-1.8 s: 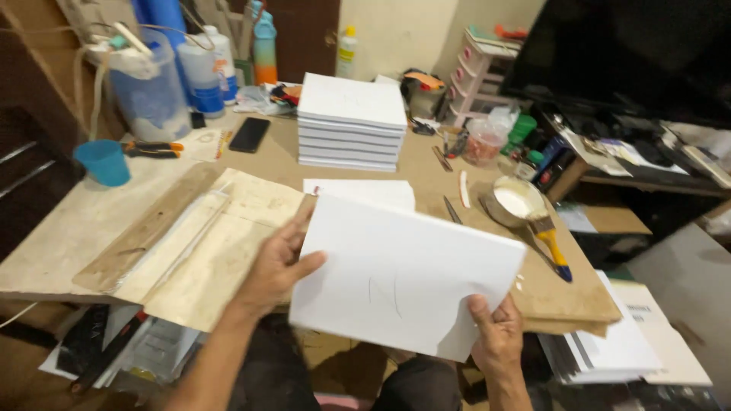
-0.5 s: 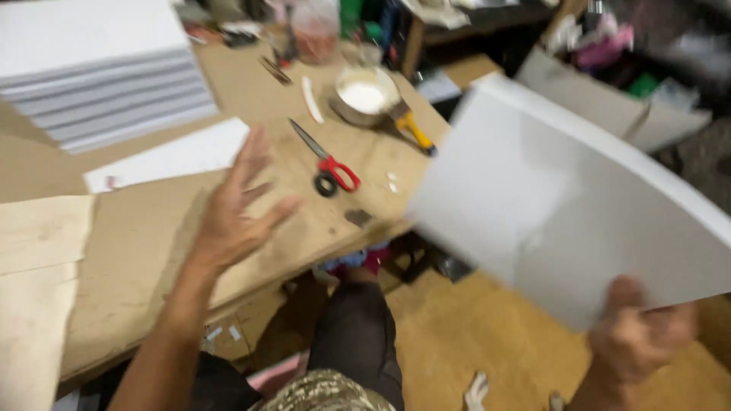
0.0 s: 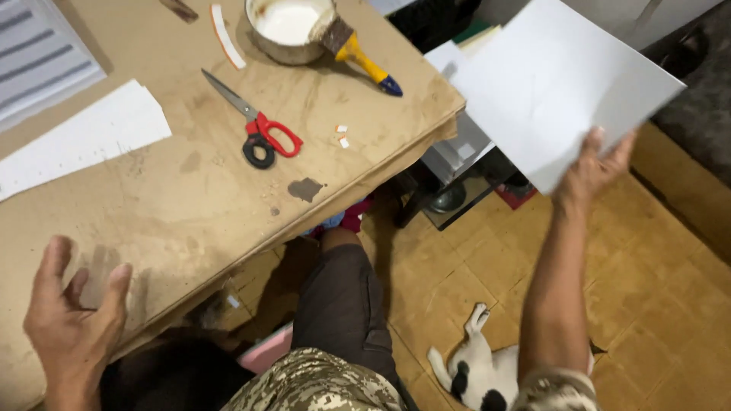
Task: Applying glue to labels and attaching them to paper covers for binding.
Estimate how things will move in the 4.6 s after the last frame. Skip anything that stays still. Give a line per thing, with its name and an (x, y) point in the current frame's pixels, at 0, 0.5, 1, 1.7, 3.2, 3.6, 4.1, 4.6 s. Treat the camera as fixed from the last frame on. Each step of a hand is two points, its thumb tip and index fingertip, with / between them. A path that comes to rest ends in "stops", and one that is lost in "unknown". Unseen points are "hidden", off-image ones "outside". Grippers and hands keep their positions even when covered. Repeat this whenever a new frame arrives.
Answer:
white paper block marked N: (562, 94) (473, 87) (461, 85) (334, 98) stops
left hand: (126, 272)/(62, 238) (117, 280)/(61, 257) (127, 278)/(79, 260) (136, 280)/(77, 258) outside outside outside outside
right hand: (598, 127)/(639, 124) (493, 119)/(526, 124) (485, 133)/(519, 123) (437, 153)/(441, 151) (355, 186)/(349, 171) (251, 165)/(255, 155) (278, 172)/(289, 166) (247, 174)/(248, 166)

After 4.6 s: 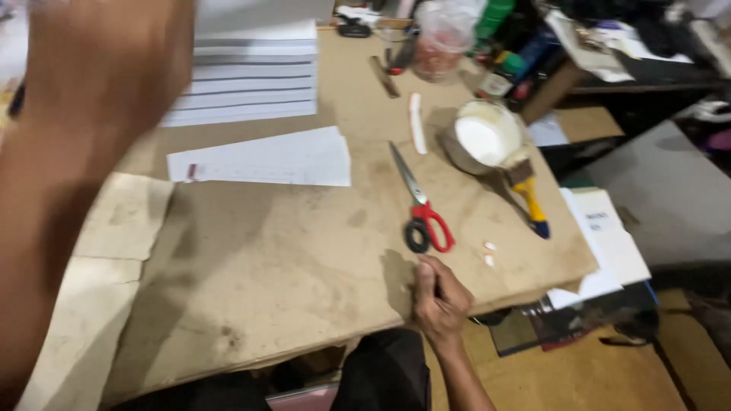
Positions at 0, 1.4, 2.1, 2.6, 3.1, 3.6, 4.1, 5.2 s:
white paper block marked N: (234, 14) (270, 309) (273, 293) (269, 311) (264, 346) (258, 364) (259, 366) (265, 356)
yellow-handled glue brush: (527, 192) (541, 134) (554, 107) (564, 133) (524, 319) outside outside outside
left hand: (182, 18)/(185, 43) (270, 360)/(300, 343) (280, 356)/(303, 335) (277, 359)/(300, 339) (285, 377)/(305, 355) (279, 384)/(286, 366) (278, 387)/(287, 368) (266, 386)/(289, 364)
right hand: (425, 267)/(422, 256) (536, 132)/(553, 121) (541, 104)/(554, 119) (543, 142)/(560, 151) (541, 309)/(534, 311) outside outside outside

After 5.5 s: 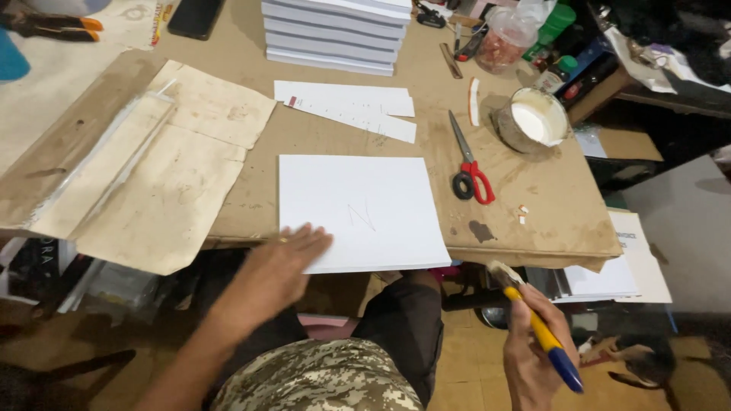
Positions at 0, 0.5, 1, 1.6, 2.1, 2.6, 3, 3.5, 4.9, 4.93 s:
yellow-handled glue brush: (533, 321) (468, 324) (375, 329) (387, 329) (455, 308) (348, 354) (439, 302) (349, 352) (470, 295) (478, 295)
left hand: (296, 270)/(335, 239) (324, 272)/(335, 248) (321, 270)/(333, 249) (318, 270)/(334, 254) (318, 272)/(335, 257) (326, 287)/(334, 259) (327, 270)/(334, 250) (328, 288)/(335, 254) (295, 274)/(309, 249) (300, 276)/(309, 249)
right hand: (518, 300)/(522, 292) (454, 316)/(461, 301) (352, 328)/(361, 314) (370, 322)/(375, 308) (433, 297)/(444, 287) (334, 356)/(338, 343) (422, 297)/(432, 287) (335, 353)/(338, 334) (455, 291)/(458, 280) (465, 288)/(468, 276)

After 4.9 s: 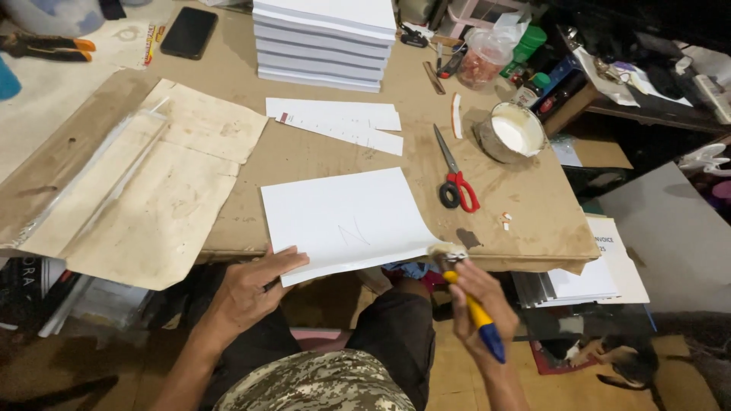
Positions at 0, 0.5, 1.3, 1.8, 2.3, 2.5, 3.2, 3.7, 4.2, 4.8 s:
white paper block marked N: (348, 224) (352, 223) (354, 222) (379, 234) (380, 230) (379, 230) (380, 233) (361, 214) (361, 207) (346, 213)
yellow-handled glue brush: (466, 298) (516, 251) (555, 289) (385, 376) (357, 391) (381, 386) (345, 389) (584, 256) (541, 166) (543, 172)
left hand: (294, 286)/(303, 258) (283, 284)/(301, 256) (298, 279)/(304, 254) (367, 296)/(377, 281) (357, 286)/(374, 272) (359, 289)/(375, 275) (369, 287)/(379, 276) (292, 260)/(317, 242) (280, 247)/(303, 227) (227, 259)/(268, 228)
right hand: (454, 291)/(457, 280) (529, 241)/(518, 240) (566, 286)/(556, 275) outside/(361, 380) outside/(356, 389) outside/(368, 399) outside/(318, 410) (593, 262)/(587, 255) (556, 171)/(541, 171) (526, 231)/(532, 216)

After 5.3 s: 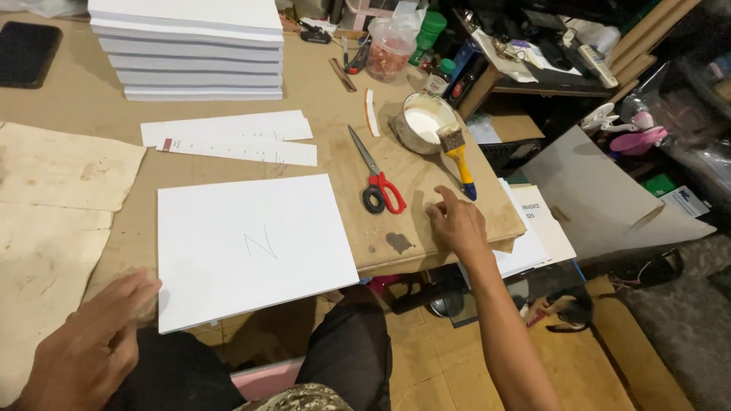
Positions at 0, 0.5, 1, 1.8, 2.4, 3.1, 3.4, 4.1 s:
small white and orange binding tab: (424, 223) (412, 238) (365, 301) (360, 335) (358, 296) (356, 284) stops
left hand: (119, 325)/(154, 285) (312, 324)/(311, 295) (353, 315)/(360, 317) (359, 339)/(355, 345) (341, 365)/(340, 341) (326, 376)/(325, 354) (325, 376)/(323, 353) (321, 372)/(321, 348)
right hand: (433, 207)/(436, 189) (418, 235)/(427, 212) (380, 308)/(378, 288) (376, 339)/(377, 311) (371, 301)/(385, 280) (361, 289)/(375, 276) stops

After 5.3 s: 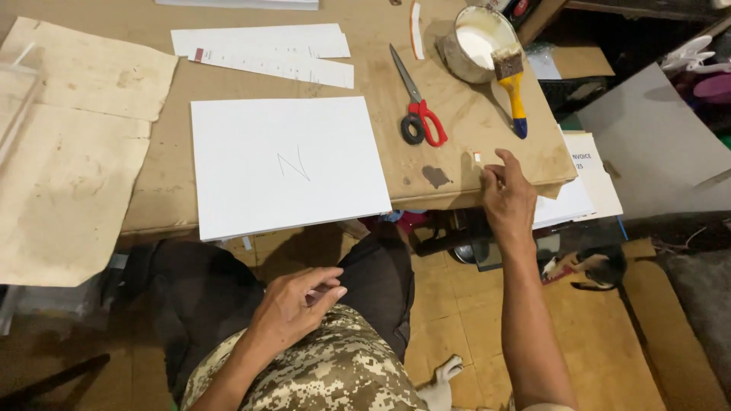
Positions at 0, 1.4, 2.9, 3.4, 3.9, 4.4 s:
small white and orange binding tab: (477, 156) (387, 244) (199, 239) stops
left hand: (342, 291)/(344, 270) (375, 251)/(380, 256) (196, 252)/(196, 239) (199, 246)/(192, 236) (196, 248)/(193, 241) (200, 250)/(195, 242)
right hand: (487, 173)/(497, 153) (394, 250)/(396, 224) (456, 149)/(461, 142) stops

